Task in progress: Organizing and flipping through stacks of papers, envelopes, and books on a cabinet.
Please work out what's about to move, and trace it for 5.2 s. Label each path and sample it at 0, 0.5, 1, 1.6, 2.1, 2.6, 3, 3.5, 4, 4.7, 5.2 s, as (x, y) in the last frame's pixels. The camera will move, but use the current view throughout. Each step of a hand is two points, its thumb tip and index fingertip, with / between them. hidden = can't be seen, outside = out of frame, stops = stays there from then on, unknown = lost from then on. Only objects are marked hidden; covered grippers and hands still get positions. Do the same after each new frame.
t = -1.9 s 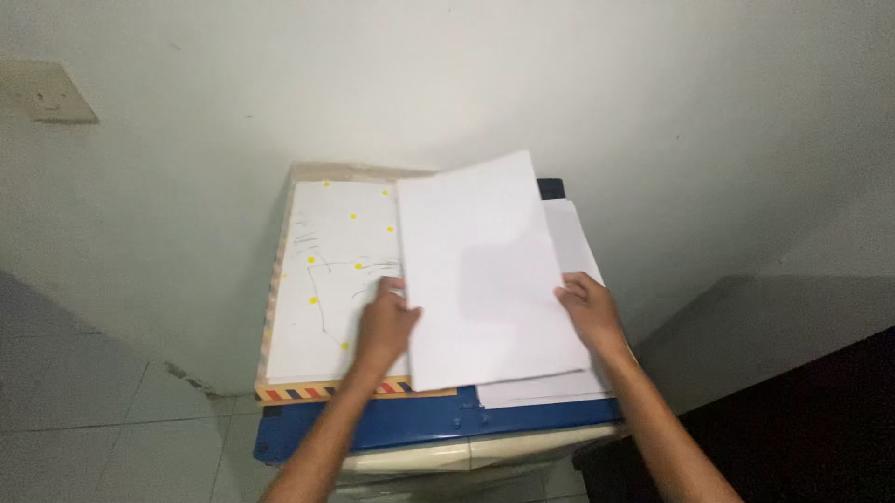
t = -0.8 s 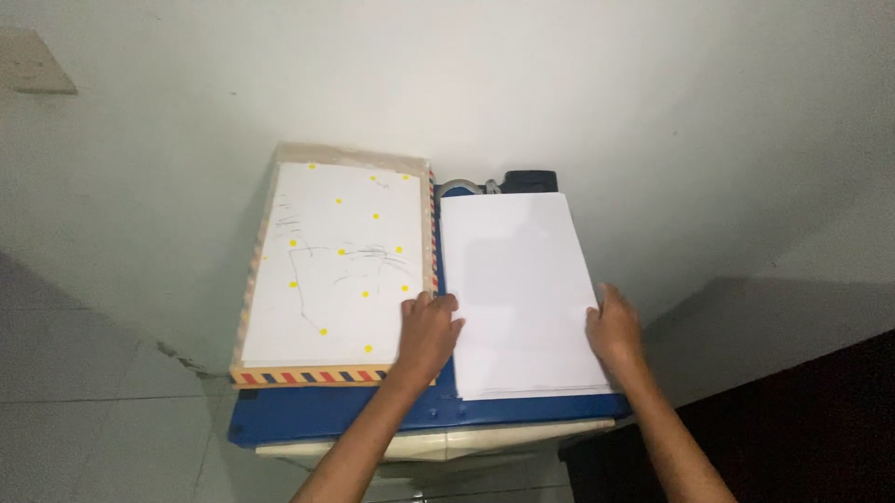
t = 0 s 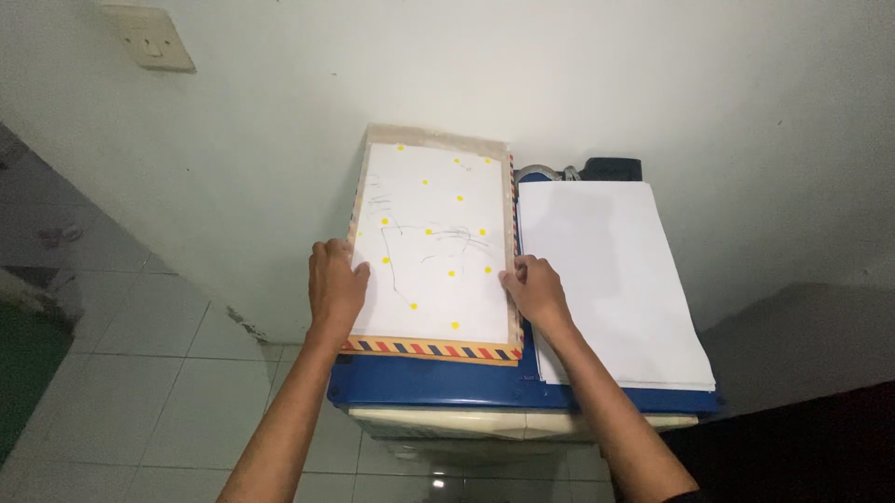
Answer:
yellow-dotted paper in plastic sleeve: (431, 238) (427, 239) (466, 241) (629, 283) (635, 288) (635, 288) (635, 288) (635, 288) hidden hidden hidden
airmail envelope with loose string: (431, 349) (431, 349) (431, 349) (431, 349) (431, 349) (431, 349) (437, 244) (498, 228) (625, 283) (614, 286) (612, 279)
left hand: (367, 268)/(346, 247) (350, 256)/(334, 249) (389, 247)/(381, 251) (537, 291)/(526, 289) (522, 289)/(515, 277) (377, 269)/(350, 241) (364, 266)/(343, 243) (404, 250)/(391, 232) (537, 296)/(521, 267) (537, 309)/(528, 293) (420, 272)/(408, 250)
right hand: (500, 276)/(515, 269) (493, 266)/(507, 264) (533, 254)/(540, 240) (681, 303)/(699, 287) (660, 310)/(681, 288) (502, 286)/(515, 268) (501, 279)/(518, 271) (566, 266)/(583, 240) (693, 314)/(705, 293) (678, 326)/(695, 307) (548, 298)/(554, 276)

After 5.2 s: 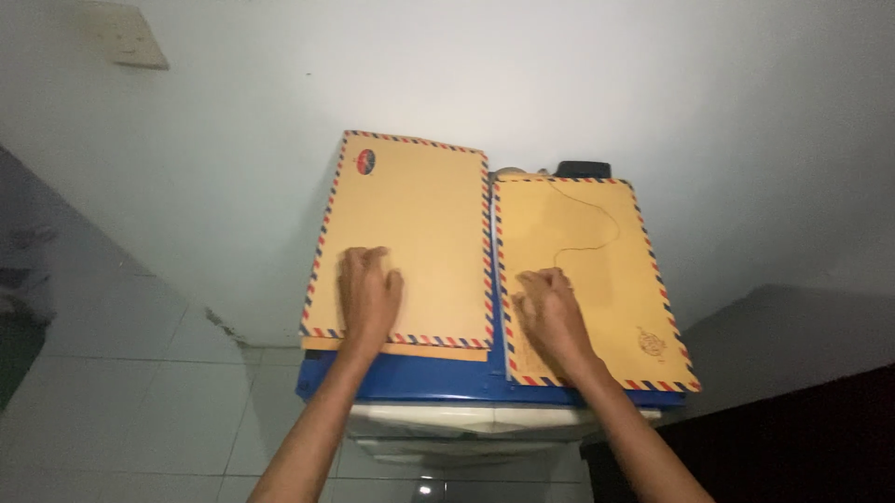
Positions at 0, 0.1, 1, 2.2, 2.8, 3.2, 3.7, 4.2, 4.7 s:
airmail envelope with oval logo: (407, 235) (407, 235) (402, 235) (585, 281) (588, 277) (588, 277) (588, 277) (588, 277) hidden
airmail envelope with red button: hidden hidden (407, 241) (407, 241) (407, 241) (407, 241) (405, 240) (466, 234) (579, 282)
left hand: (395, 274)/(383, 252) (367, 271)/(347, 246) (325, 265)/(308, 240) (512, 319)/(497, 300) (445, 292)/(438, 270) (338, 274)/(317, 253) (329, 262)/(316, 258) (384, 246)/(379, 252) (508, 295)/(497, 289)
right hand: (522, 297)/(528, 275) (493, 292)/(504, 269) (486, 272)/(497, 249) (671, 320)/(678, 303) (618, 300)/(613, 281) (490, 286)/(494, 268) (478, 270)/(492, 271) (556, 255)/(558, 258) (666, 297)/(674, 300)

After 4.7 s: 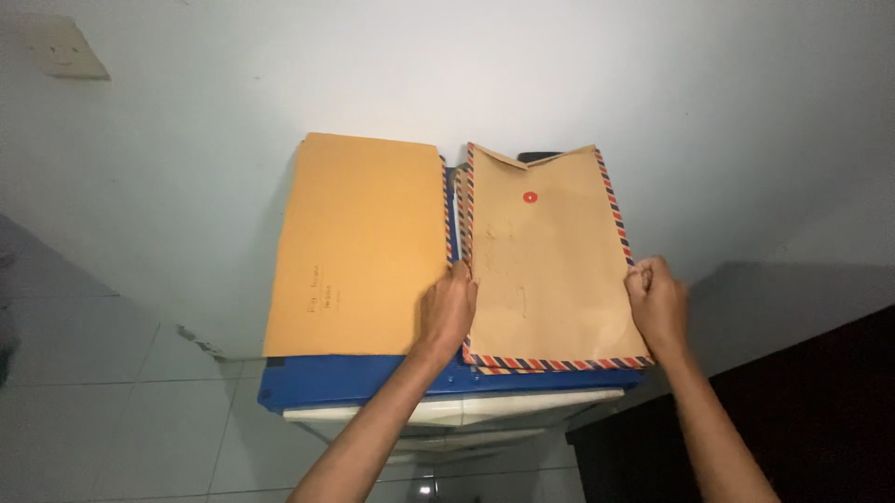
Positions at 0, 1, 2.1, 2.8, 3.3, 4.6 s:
plain orange envelope: (364, 243) (364, 243) (357, 236) (495, 225) (579, 262) (581, 373)
left hand: (476, 279)/(465, 274) (456, 291)/(445, 274) (295, 266)/(278, 265) (420, 249)/(412, 254) (501, 287)/(490, 289) (312, 268)/(289, 248)
right hand: (631, 268)/(639, 272) (582, 267)/(577, 253) (442, 268)/(457, 265) (573, 259)/(583, 241) (641, 289)/(645, 271) (459, 274)/(474, 265)

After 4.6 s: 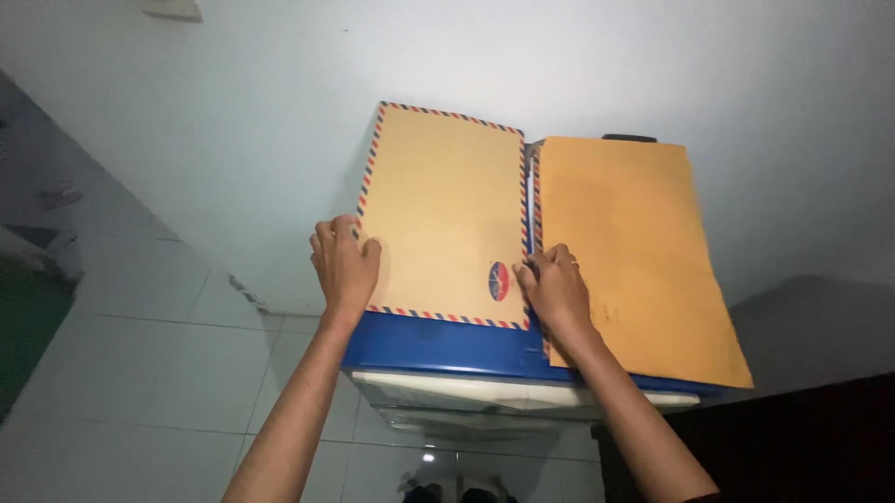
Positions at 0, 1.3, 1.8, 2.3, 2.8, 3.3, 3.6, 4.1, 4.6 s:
airmail envelope with oval logo: (445, 214) (631, 250) (625, 255) (630, 258) (630, 258) (630, 258) (630, 258) hidden hidden
airmail envelope with oval logo: hidden (438, 217) (438, 217) (438, 217) (435, 214) (464, 211) (592, 227) (673, 260) (696, 266)
left hand: (372, 243)/(352, 221) (532, 278)/(527, 253) (541, 287)/(531, 266) (444, 259)/(442, 237) (359, 246)/(344, 236) (375, 221)/(372, 224) (481, 258)/(471, 259) (545, 289)/(534, 287) (497, 270)/(485, 271)
right hand: (518, 267)/(532, 260) (729, 303)/(729, 280) (715, 310)/(719, 294) (611, 298)/(618, 273) (509, 267)/(527, 259) (550, 251)/(557, 247) (661, 274)/(669, 272) (718, 300)/(723, 298) (698, 283)/(698, 277)

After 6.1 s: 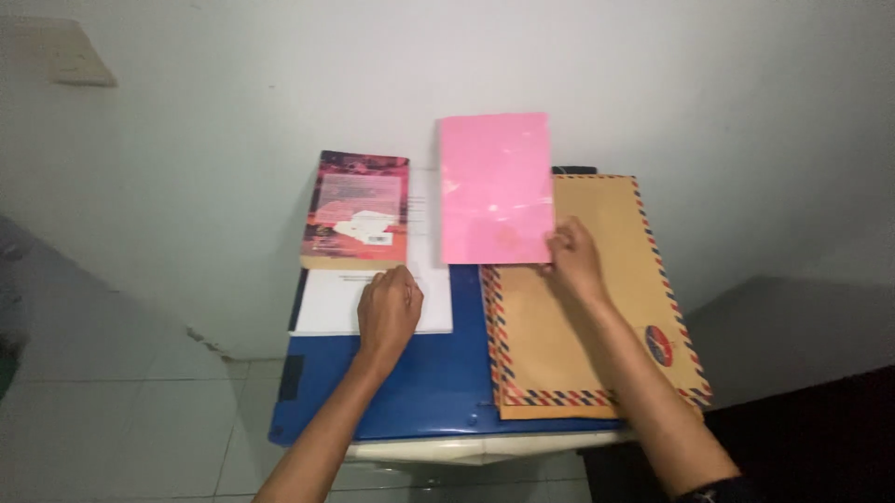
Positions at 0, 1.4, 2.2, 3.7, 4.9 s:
thin pink book: (496, 189) (609, 235) (609, 235) hidden hidden
red and pink paperback: (358, 207) (358, 207) (353, 200) (601, 229) (627, 228)
white bound thesis with black spine: (392, 272) (392, 272) (392, 272) (392, 272) (384, 241)
left hand: (412, 283)/(407, 285) (349, 283)/(348, 287) (311, 249)/(298, 247) (567, 261)/(547, 282) (322, 284)/(306, 291)
right hand: (548, 231)/(547, 233) (554, 260)/(553, 248) (386, 240)/(399, 255) (656, 277)/(640, 276) (433, 298)/(457, 278)

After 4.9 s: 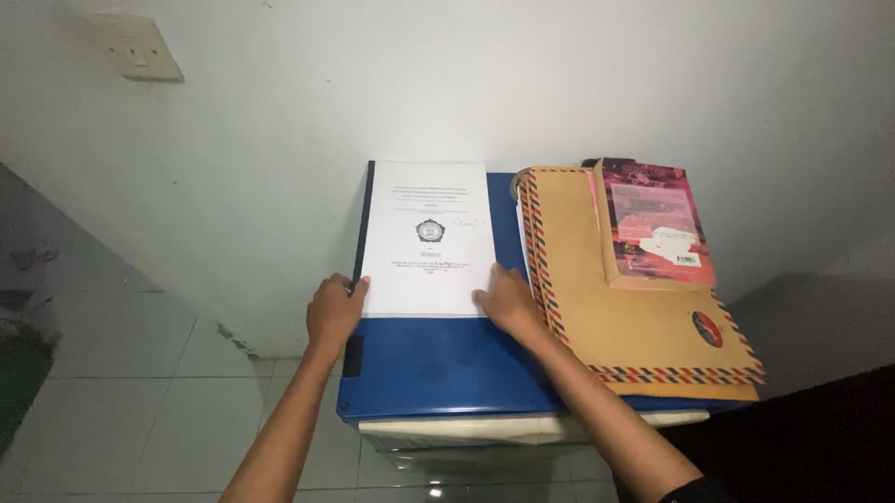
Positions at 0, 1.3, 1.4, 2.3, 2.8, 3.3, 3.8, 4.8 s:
white bound thesis with black spine: (427, 236) (645, 235) (646, 235) (635, 232) (584, 227) (438, 238) stops
left hand: (364, 280)/(347, 286) (571, 271)/(562, 278) (577, 273)/(563, 276) (579, 260)/(555, 266) (518, 259)/(483, 263) (383, 264)/(365, 278) (369, 262)/(358, 279) (376, 273)/(353, 263)
right hand: (473, 292)/(495, 272) (709, 286)/(706, 266) (710, 283)/(704, 267) (690, 282)/(686, 295) (651, 278)/(663, 290) (495, 262)/(518, 268) (488, 272)/(505, 278) (489, 268)/(512, 281)

